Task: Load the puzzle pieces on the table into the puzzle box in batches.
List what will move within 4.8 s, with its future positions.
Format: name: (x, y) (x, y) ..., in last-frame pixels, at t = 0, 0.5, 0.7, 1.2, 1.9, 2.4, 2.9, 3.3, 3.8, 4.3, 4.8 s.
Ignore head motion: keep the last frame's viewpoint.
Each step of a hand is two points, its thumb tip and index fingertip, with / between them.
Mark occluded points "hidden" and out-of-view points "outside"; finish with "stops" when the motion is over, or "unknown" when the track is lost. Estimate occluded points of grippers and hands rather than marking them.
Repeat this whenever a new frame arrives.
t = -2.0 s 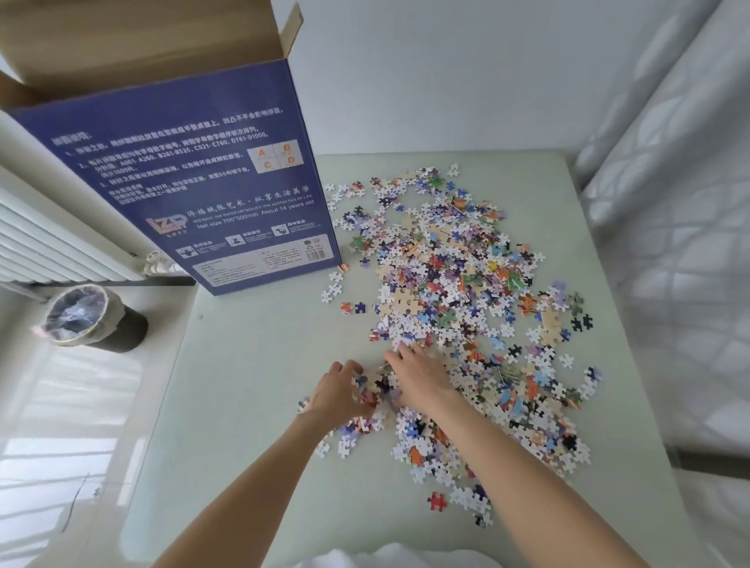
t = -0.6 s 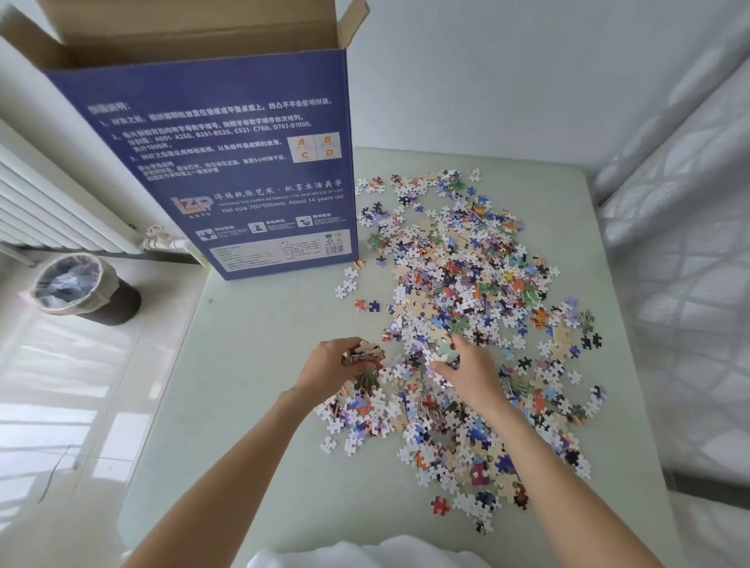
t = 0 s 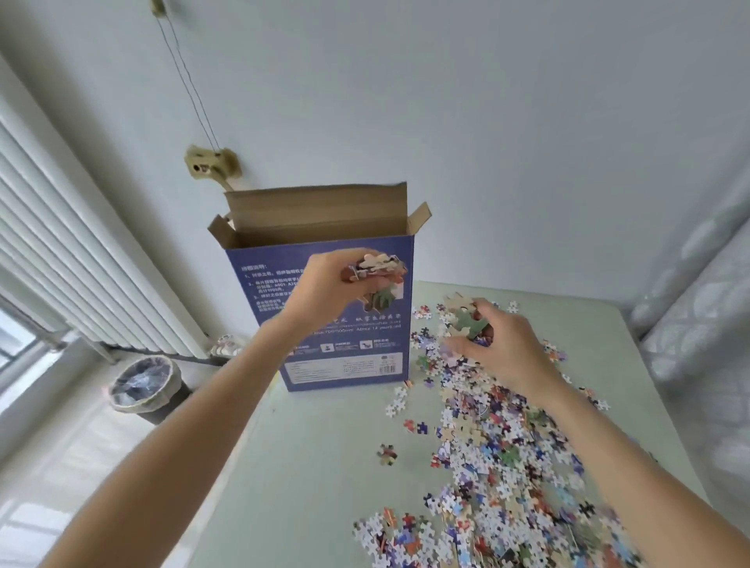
handful of puzzle pieces: (375, 269) (323, 226) (315, 226) (299, 227) hidden hidden hidden hidden hidden hidden hidden
handful of puzzle pieces: (465, 320) (387, 178) (356, 196) hidden hidden hidden hidden hidden hidden hidden hidden
handful of puzzle pieces: hidden hidden hidden hidden hidden hidden (410, 539) (402, 540) (416, 554) (423, 546) (420, 536)
handful of puzzle pieces: hidden hidden hidden hidden hidden hidden (468, 553) (457, 537) (447, 540) (445, 538) (463, 522)
left hand: (388, 280)/(392, 261) (322, 234)/(327, 215) (323, 234)/(318, 216) (318, 227)/(313, 222) (319, 219)/(317, 218) (386, 393)/(390, 371) outside/(403, 486) (406, 556)/(401, 493) outside/(417, 497) (427, 566)/(421, 514) (428, 553)/(421, 520)
right hand: (439, 343)/(449, 312) (371, 191)/(379, 162) (350, 210)/(344, 185) (342, 222)/(349, 228) (351, 220)/(339, 229) (441, 402)/(429, 389) outside/(464, 503) (464, 547)/(454, 498) (433, 565)/(452, 487) (439, 554)/(446, 514) (453, 533)/(460, 497)

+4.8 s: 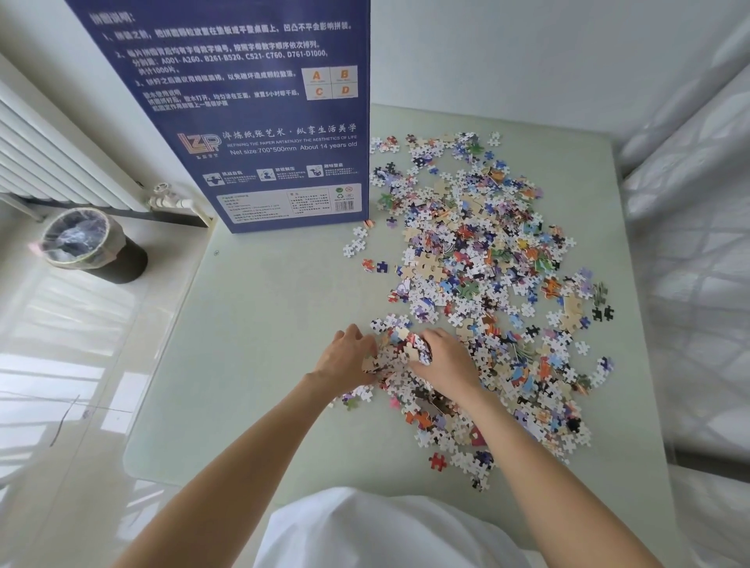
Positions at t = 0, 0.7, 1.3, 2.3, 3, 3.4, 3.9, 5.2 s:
handful of puzzle pieces: (375, 361) (357, 344) outside hidden hidden hidden hidden hidden
handful of puzzle pieces: (416, 348) (429, 336) (431, 99) outside hidden hidden hidden hidden
handful of puzzle pieces: hidden hidden hidden hidden hidden hidden (353, 383) (395, 364)
handful of puzzle pieces: hidden hidden hidden hidden hidden hidden (414, 384) (411, 364)
left hand: (382, 373)/(377, 349) (368, 353)/(364, 341) outside outside outside (316, 188)/(319, 166) (355, 408)/(352, 347) (402, 382)/(394, 342)
right hand: (406, 357)/(416, 328) (420, 339)/(431, 318) (406, 120)/(404, 111) outside outside (397, 215)/(383, 204) (403, 416)/(424, 348) (405, 377)/(411, 346)

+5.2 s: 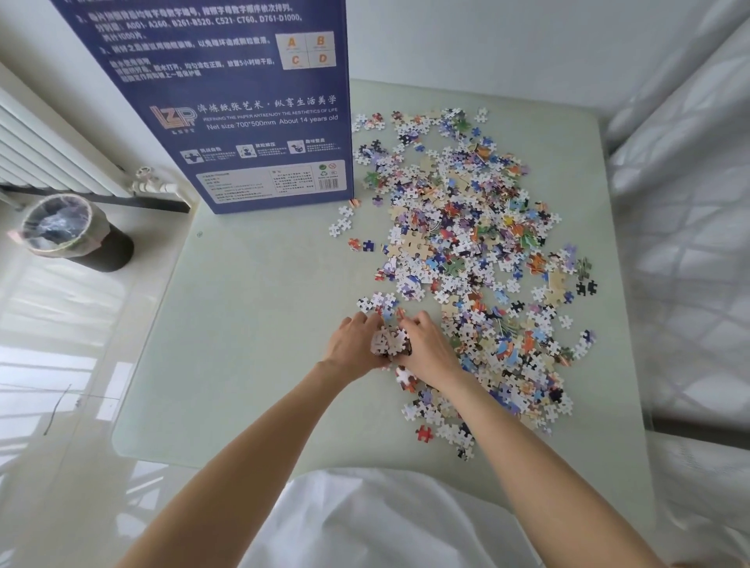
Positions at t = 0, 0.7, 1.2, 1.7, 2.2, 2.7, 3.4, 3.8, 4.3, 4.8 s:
handful of puzzle pieces: (382, 341) (371, 340) (345, 320) (320, 241) outside outside outside hidden hidden hidden
handful of puzzle pieces: (398, 341) (393, 339) (408, 318) (422, 253) outside outside outside hidden hidden hidden
left hand: (389, 358)/(380, 319) (372, 342)/(370, 329) (356, 324)/(351, 317) (335, 246)/(334, 237) outside outside outside outside outside (338, 336)/(332, 288)
right hand: (392, 353)/(398, 323) (382, 351)/(388, 327) (401, 329)/(399, 309) (407, 260)/(397, 235) outside outside outside outside (316, 28)/(311, 21) (432, 377)/(453, 335)

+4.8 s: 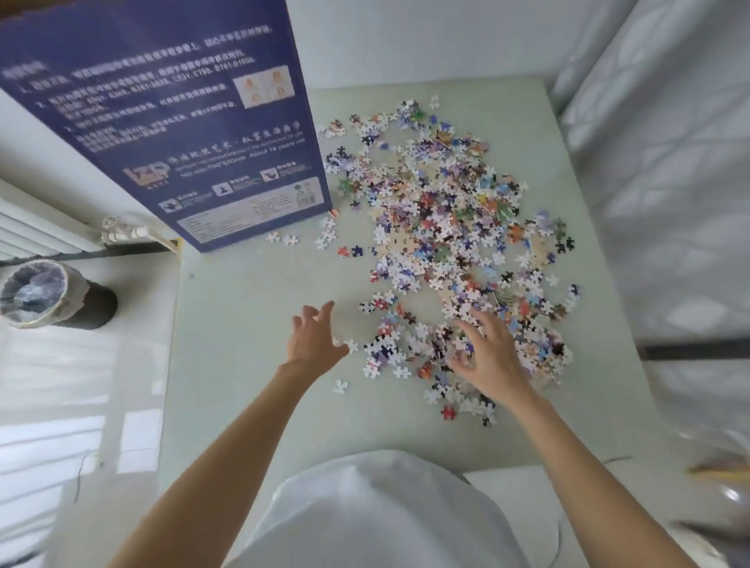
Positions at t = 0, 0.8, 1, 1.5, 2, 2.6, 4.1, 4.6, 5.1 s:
handful of puzzle pieces: hidden hidden hidden hidden hidden (389, 261) (400, 264) (394, 264) (372, 259)
handful of puzzle pieces: hidden hidden hidden hidden hidden (411, 257) (427, 261) (436, 254) (442, 238)
left hand: (349, 343)/(332, 299) (354, 386)/(334, 350) (385, 367)/(367, 334) (314, 371)/(316, 348) (312, 290)/(290, 267) (400, 264)/(383, 231) (402, 264)/(402, 255) (396, 262)/(391, 257) (383, 257)/(375, 254)
right hand: (444, 359)/(454, 317) (439, 393)/(424, 360) (444, 406)/(420, 384) (396, 385)/(372, 364) (404, 289)/(393, 278) (404, 260)/(403, 236) (426, 270)/(419, 244) (429, 259)/(428, 241) (432, 246)/(431, 224)

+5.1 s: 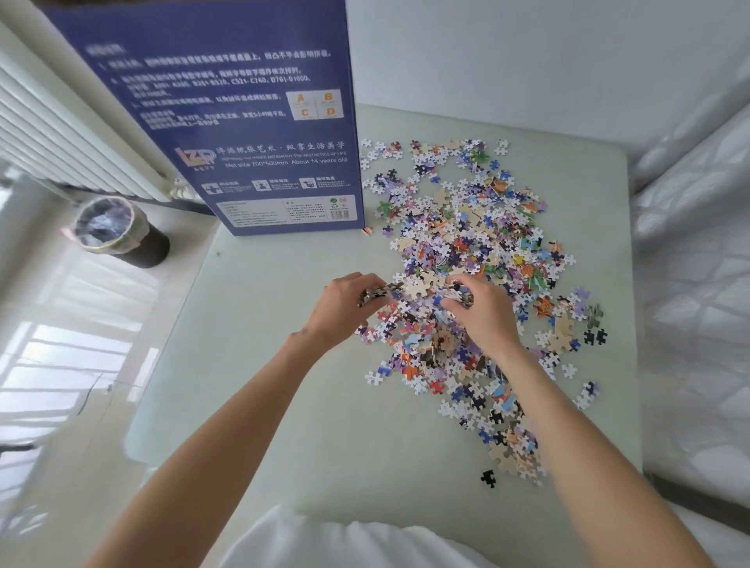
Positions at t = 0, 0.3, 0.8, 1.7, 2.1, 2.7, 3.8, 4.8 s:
handful of puzzle pieces: (377, 294) (330, 218) outside outside hidden hidden hidden hidden
handful of puzzle pieces: (456, 294) (449, 228) outside outside outside hidden hidden hidden
handful of puzzle pieces: hidden hidden hidden hidden hidden hidden (423, 314) (403, 286)
handful of puzzle pieces: hidden hidden hidden hidden hidden hidden (442, 316) (466, 304)
left hand: (388, 296)/(383, 290) (337, 222)/(336, 213) outside outside outside (236, 54)/(251, 33) (417, 348)/(439, 284) (412, 291)/(414, 277)
right hand: (443, 299)/(450, 276) (425, 239)/(434, 207) outside outside outside (354, 29)/(339, 24) (429, 323)/(454, 291) (455, 305)/(465, 291)

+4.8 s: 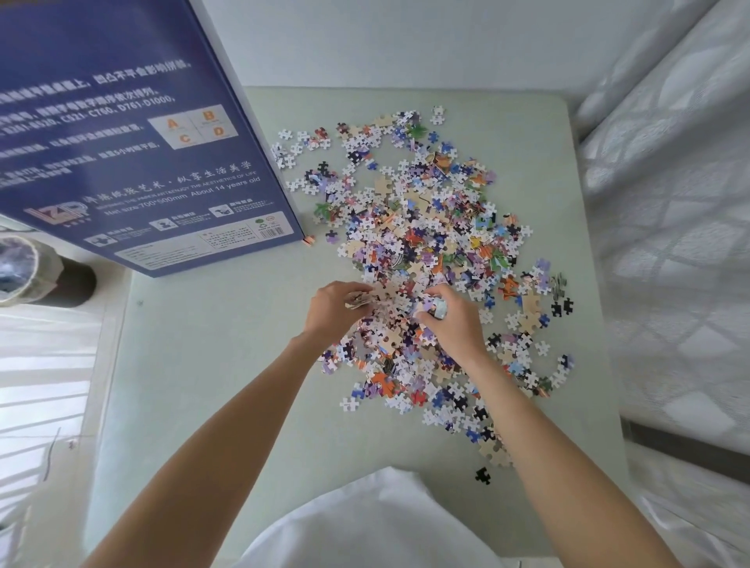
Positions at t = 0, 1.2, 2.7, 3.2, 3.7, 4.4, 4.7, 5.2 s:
handful of puzzle pieces: (360, 300) (311, 286) hidden hidden hidden hidden hidden hidden
handful of puzzle pieces: (430, 307) (415, 285) hidden hidden hidden hidden hidden hidden
handful of puzzle pieces: hidden hidden hidden hidden (395, 287) (387, 297) stops
left hand: (371, 304)/(370, 286) (330, 289)/(335, 276) outside (131, 183)/(154, 177) (372, 285)/(364, 235) (376, 304)/(381, 273) (386, 329)/(374, 261) (387, 324)/(380, 277)
right hand: (419, 311)/(427, 293) (396, 294)/(404, 268) outside (281, 180)/(258, 166) (406, 323)/(423, 258) (385, 318)/(405, 268) (386, 324)/(406, 261) (387, 324)/(405, 278)

